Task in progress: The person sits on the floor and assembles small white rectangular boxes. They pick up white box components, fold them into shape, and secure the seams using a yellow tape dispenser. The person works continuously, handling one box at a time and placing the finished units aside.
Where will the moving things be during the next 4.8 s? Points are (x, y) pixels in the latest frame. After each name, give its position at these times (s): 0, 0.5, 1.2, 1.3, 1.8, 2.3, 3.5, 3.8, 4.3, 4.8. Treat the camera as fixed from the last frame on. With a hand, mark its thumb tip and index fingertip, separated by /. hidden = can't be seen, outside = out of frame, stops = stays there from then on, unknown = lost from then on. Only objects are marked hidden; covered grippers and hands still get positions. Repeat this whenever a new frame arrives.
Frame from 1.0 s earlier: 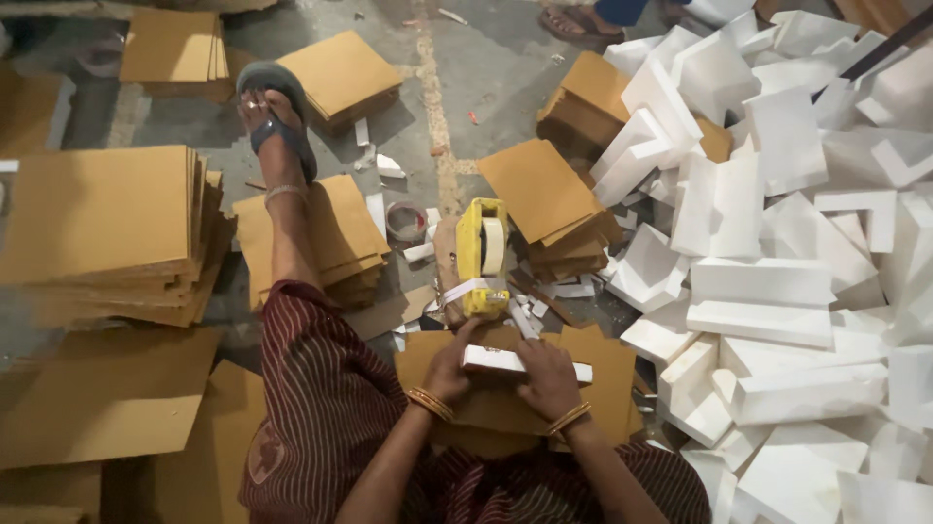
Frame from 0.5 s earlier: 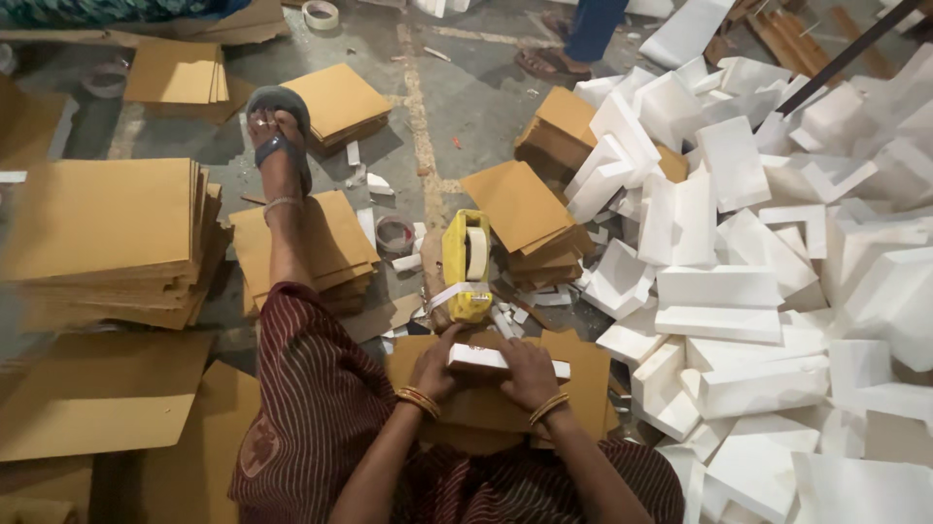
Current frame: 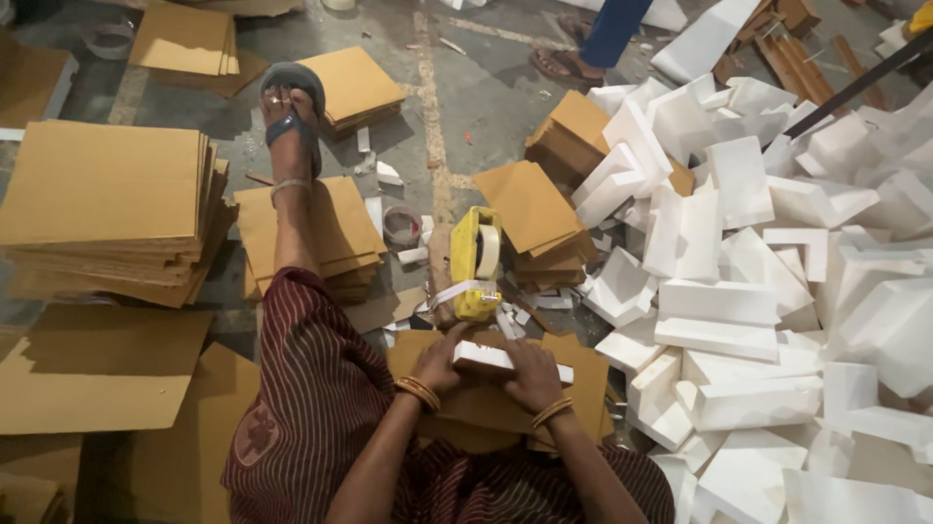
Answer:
left hand: (459, 373)/(465, 322) (470, 363)/(467, 324) (456, 373)/(467, 326) (454, 372)/(466, 329) (462, 367)/(464, 333) (472, 366)/(461, 316) (458, 375)/(477, 339) stops

